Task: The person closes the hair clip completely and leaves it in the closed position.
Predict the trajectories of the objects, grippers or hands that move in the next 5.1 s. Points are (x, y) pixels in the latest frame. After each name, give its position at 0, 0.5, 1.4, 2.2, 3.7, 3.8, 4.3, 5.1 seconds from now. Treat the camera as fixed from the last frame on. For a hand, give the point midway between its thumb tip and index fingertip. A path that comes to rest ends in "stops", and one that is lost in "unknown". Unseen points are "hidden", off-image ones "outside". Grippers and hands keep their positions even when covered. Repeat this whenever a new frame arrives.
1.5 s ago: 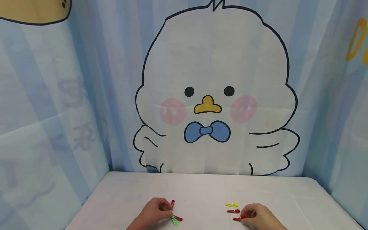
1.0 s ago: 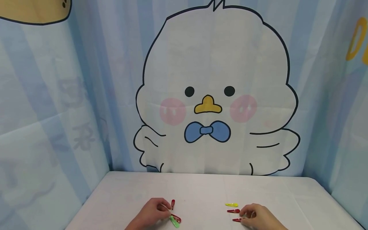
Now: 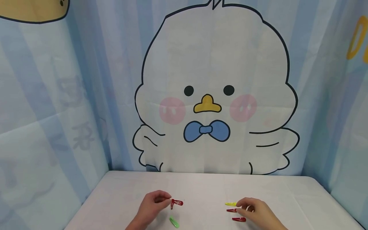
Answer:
red hair clip: (177, 202) (183, 200) (196, 203) (197, 207) (200, 210) (200, 210) (198, 209) (197, 206)
left hand: (172, 197) (178, 195) (190, 197) (193, 202) (196, 207) (195, 208) (195, 206) (194, 203)
right hand: (236, 207) (224, 204) (205, 203) (202, 204) (203, 208) (203, 207) stops

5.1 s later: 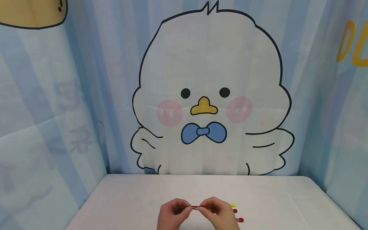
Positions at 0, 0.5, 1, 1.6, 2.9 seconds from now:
red hair clip: (195, 207) (194, 205) (197, 205) (197, 206) (220, 208)
left hand: (192, 204) (191, 203) (193, 203) (191, 202) (169, 205)
right hand: (200, 205) (199, 204) (201, 202) (200, 205) (223, 207)

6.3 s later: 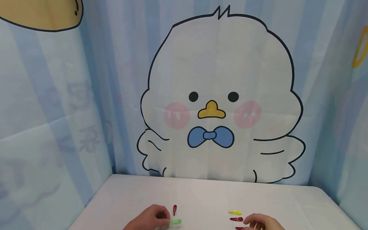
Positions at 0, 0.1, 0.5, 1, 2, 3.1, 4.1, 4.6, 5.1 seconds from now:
green hair clip: (175, 222) (175, 221) (176, 214) (183, 211) (199, 209) (201, 211) (199, 210) (200, 209) (201, 213)
left hand: (171, 219) (170, 218) (171, 210) (179, 207) (194, 204) (197, 206) stops

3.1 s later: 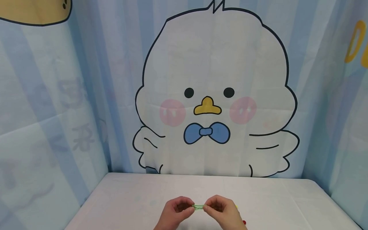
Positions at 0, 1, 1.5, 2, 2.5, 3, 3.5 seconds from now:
green hair clip: (198, 207) (196, 206) (197, 205) (198, 209) (199, 209) (208, 210) (219, 214)
left hand: (194, 203) (193, 203) (193, 203) (193, 205) (191, 204) (173, 201) (170, 201)
right hand: (205, 204) (202, 203) (201, 203) (199, 207) (202, 208) (211, 209) (221, 213)

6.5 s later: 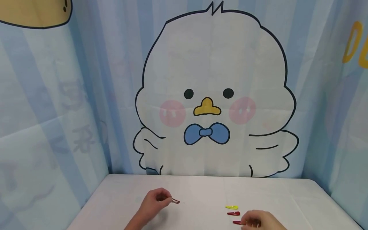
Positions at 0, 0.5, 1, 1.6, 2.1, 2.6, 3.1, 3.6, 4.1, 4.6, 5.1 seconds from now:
red hair clip: (175, 201) (181, 200) (186, 199) (193, 201) (197, 204) (198, 206) (199, 206) (198, 207) (197, 206) (198, 205) (200, 205)
left hand: (174, 197) (178, 196) (181, 196) (188, 198) (193, 201) (196, 203) (196, 203) (195, 204) (195, 204) (194, 202) (194, 200)
right hand: (241, 223) (230, 213) (219, 204) (208, 199) (202, 200) (202, 203) stops

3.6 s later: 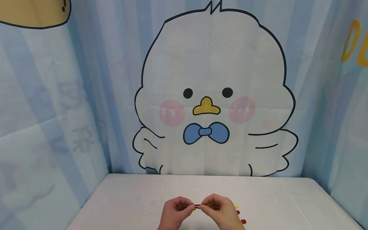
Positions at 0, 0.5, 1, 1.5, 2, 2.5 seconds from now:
red hair clip: (197, 206) (197, 205) (198, 205) (200, 204) (209, 202) (214, 207)
left hand: (195, 203) (194, 203) (193, 201) (193, 199) (183, 198) (173, 197)
right hand: (202, 203) (201, 203) (199, 204) (201, 204) (211, 202) (217, 206)

